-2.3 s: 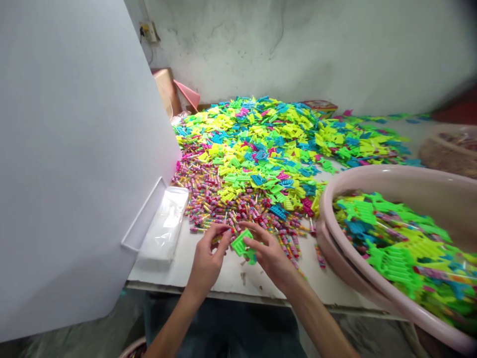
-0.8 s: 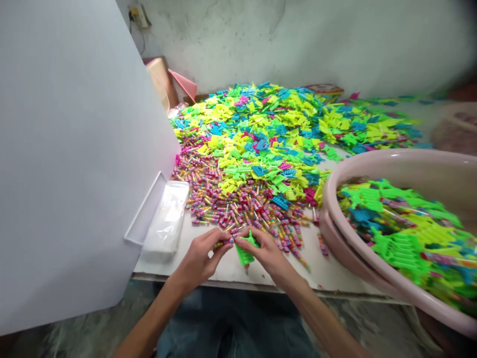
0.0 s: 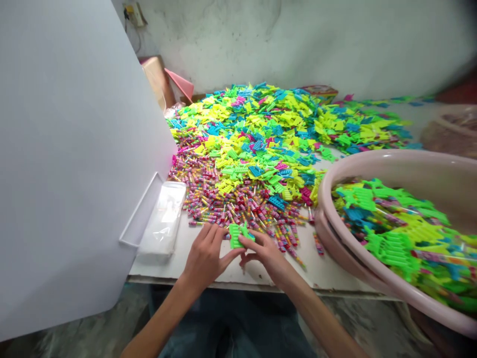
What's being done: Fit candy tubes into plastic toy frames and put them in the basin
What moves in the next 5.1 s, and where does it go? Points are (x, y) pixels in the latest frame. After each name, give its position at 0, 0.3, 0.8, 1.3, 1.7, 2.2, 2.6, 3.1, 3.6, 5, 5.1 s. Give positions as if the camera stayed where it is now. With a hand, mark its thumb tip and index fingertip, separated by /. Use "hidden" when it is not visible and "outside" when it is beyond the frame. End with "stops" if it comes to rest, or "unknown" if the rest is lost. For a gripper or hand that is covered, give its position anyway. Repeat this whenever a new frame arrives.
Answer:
green plastic toy frame: (240, 236) (271, 216) outside hidden hidden hidden hidden hidden hidden hidden hidden
blue plastic toy frame: (277, 202) (277, 202) (278, 201) (274, 203) (248, 244) (246, 237) (249, 237) (246, 243) (241, 241) (350, 192) (350, 192)
green plastic toy frame: hidden hidden hidden hidden hidden hidden hidden hidden hidden (278, 184) (273, 197)
candy tube: (228, 237) (253, 213) hidden hidden hidden hidden hidden hidden hidden hidden hidden
candy tube: hidden hidden hidden (208, 217) (223, 232) (222, 233) (222, 235) (225, 240) (227, 236) hidden hidden
left hand: (244, 250)/(234, 238) (223, 231)/(223, 217) (228, 229)/(230, 225) (220, 218)/(216, 223) (225, 230)/(230, 227) (227, 232)/(231, 228) (229, 235)/(233, 226) (227, 245)/(235, 239) (246, 258)/(231, 236) (201, 224)/(195, 223) (205, 223)/(202, 220)
right hand: (240, 235)/(235, 237) (278, 221)/(269, 219) (282, 208)/(277, 199) (286, 197)/(282, 201) (241, 225)/(241, 227) (239, 232)/(239, 232) (240, 233)/(241, 234) (237, 241)/(238, 240) (233, 235)/(234, 235) (282, 185)/(283, 185) (276, 191)/(274, 191)

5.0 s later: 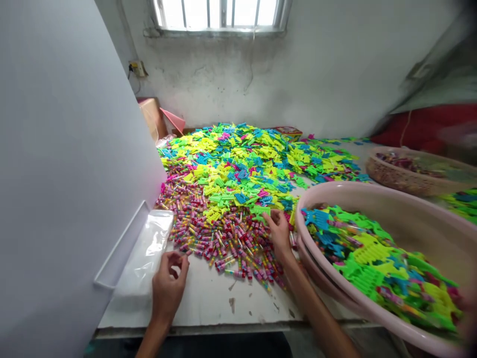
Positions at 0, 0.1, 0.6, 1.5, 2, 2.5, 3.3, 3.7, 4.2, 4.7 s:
green plastic toy frame: (260, 212) (256, 224) (234, 250) (237, 250) (236, 257) (238, 264) (231, 269) (227, 278) (225, 282) (228, 276)
candy tube: (181, 254) (184, 256) (207, 257) (211, 256) (214, 257) (215, 259) (210, 262) (211, 266) (209, 272) (214, 266)
left hand: (188, 256)/(181, 255) (192, 255)/(189, 251) (213, 252)/(213, 250) (220, 255)/(222, 252) (224, 255)/(225, 253) (221, 254)/(225, 249) (214, 263)/(220, 256) (210, 271)/(217, 263) (208, 279)/(217, 268) (229, 295)/(218, 270)
right hand: (264, 212)/(265, 212) (258, 219)/(258, 218) (236, 244)/(235, 245) (241, 249)/(233, 249) (234, 258)/(236, 261) (233, 259)/(234, 267) (227, 268)/(229, 276) (222, 273)/(222, 281) (218, 278)/(222, 287) (222, 270)/(225, 279)

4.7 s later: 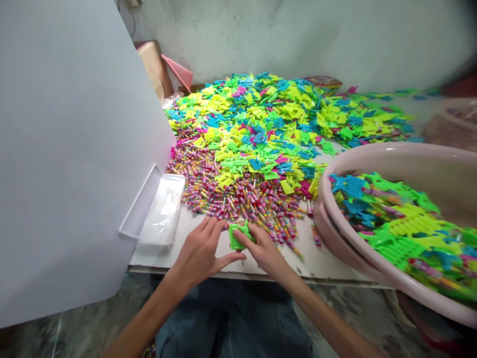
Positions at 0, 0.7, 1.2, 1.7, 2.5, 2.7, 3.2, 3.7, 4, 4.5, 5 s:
green plastic toy frame: (240, 236) (247, 231) (374, 207) stops
green plastic toy frame: hidden hidden (271, 173) (264, 188) (246, 225) (250, 224) (251, 227) (249, 230) (246, 236) (241, 241) (241, 238)
candy tube: hidden hidden hidden (196, 214) (222, 218) (221, 217) (228, 221) (229, 225) stops
left hand: (241, 252)/(230, 230) (233, 238)/(228, 224) (202, 211)/(206, 203) (204, 208)/(202, 208) (228, 218)/(232, 213) (227, 217)/(229, 212) (235, 220)/(237, 222) (232, 228)/(236, 228) (228, 234)/(235, 234) (227, 239)/(233, 239) (232, 237)/(233, 232)
right hand: (234, 231)/(237, 238) (247, 225)/(247, 231) (277, 188)/(273, 180) unknown

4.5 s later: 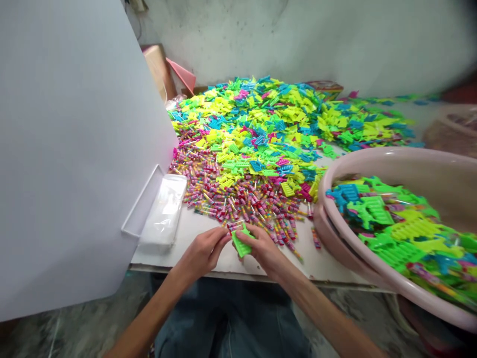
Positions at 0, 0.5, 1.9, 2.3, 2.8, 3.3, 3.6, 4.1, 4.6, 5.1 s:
green plastic toy frame: (241, 242) (242, 239) (338, 203) hidden hidden hidden hidden hidden hidden hidden
green plastic toy frame: hidden hidden hidden (240, 165) (236, 161) (241, 205) (245, 217) (246, 221) (247, 226) (242, 235)
candy tube: (228, 230) (231, 229) (345, 191) hidden hidden hidden hidden hidden hidden hidden
candy tube: hidden hidden hidden hidden (205, 206) (215, 206) (221, 208) (224, 211) (226, 217) (225, 227)
left hand: (228, 240)/(234, 240) (232, 237)/(234, 233) (224, 215)/(222, 206) (218, 209)/(217, 205) (213, 207)/(211, 204) (219, 207)/(220, 202) (225, 209)/(230, 204) (229, 212)/(233, 206) (229, 221)/(237, 215) (223, 232)/(235, 226)
right hand: (235, 233)/(235, 238) (238, 229)/(236, 232) (332, 205)/(311, 197) (257, 188)/(250, 182) (239, 163)/(240, 165) (240, 203)/(239, 207) (240, 216)/(241, 220) (242, 217)/(242, 225) (240, 222)/(242, 231) (233, 230)/(236, 235)

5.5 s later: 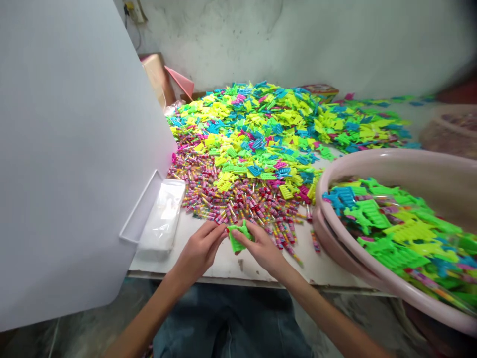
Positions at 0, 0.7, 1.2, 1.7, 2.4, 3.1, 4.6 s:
yellow plastic toy frame: (224, 181) (224, 181) (224, 181) (223, 181) (231, 212) (236, 223) (240, 233)
candy tube: (224, 231) (226, 234) (424, 189) hidden hidden hidden hidden
candy tube: hidden hidden hidden hidden (207, 215) (216, 220) (226, 225)
left hand: (224, 237)/(233, 228) (241, 255)/(229, 247) (210, 214)/(216, 201) (210, 211)/(214, 204) (211, 215)/(213, 211) (218, 218)/(224, 215) (245, 247)/(228, 229)
right hand: (232, 230)/(234, 234) (233, 233)/(230, 235) (344, 207)/(311, 189) (224, 185)/(220, 178) (231, 210)/(232, 211) (243, 214)/(231, 219) (234, 225)/(234, 229)

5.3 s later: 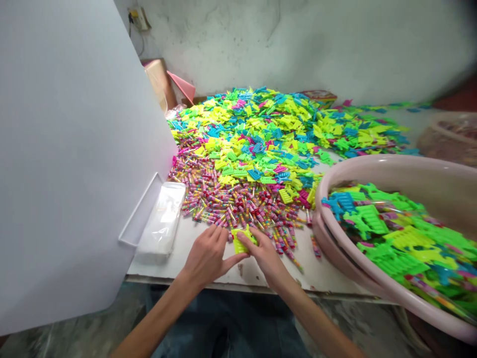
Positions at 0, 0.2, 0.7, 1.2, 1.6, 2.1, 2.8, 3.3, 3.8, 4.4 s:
yellow plastic toy frame: (243, 240) (244, 241) (348, 217) (367, 229) stops
green plastic toy frame: hidden hidden hidden (267, 178) (264, 191) (246, 226) (245, 234) (248, 237) (248, 242) (244, 243)
candy tube: (229, 234) (232, 239) (372, 191) hidden hidden hidden hidden hidden hidden hidden
candy tube: hidden hidden hidden hidden hidden (214, 223) (210, 226) (224, 230) (227, 238) (230, 237)
left hand: (247, 254)/(231, 243) (247, 257)/(233, 250) (222, 226)/(223, 220) (220, 230)/(222, 225) (220, 231)/(224, 226) (221, 221)/(224, 218) (217, 223)/(208, 226) (227, 231)/(230, 232) (226, 236)/(230, 249) (237, 250)/(233, 236)
right hand: (239, 231)/(238, 237) (239, 233)/(238, 237) (335, 213)/(304, 195) (272, 182)/(269, 177) (266, 186)/(267, 187) (240, 225)/(242, 226) (239, 232)/(241, 235) (240, 236)/(245, 240) (240, 240)/(241, 243) (235, 238)/(237, 240)

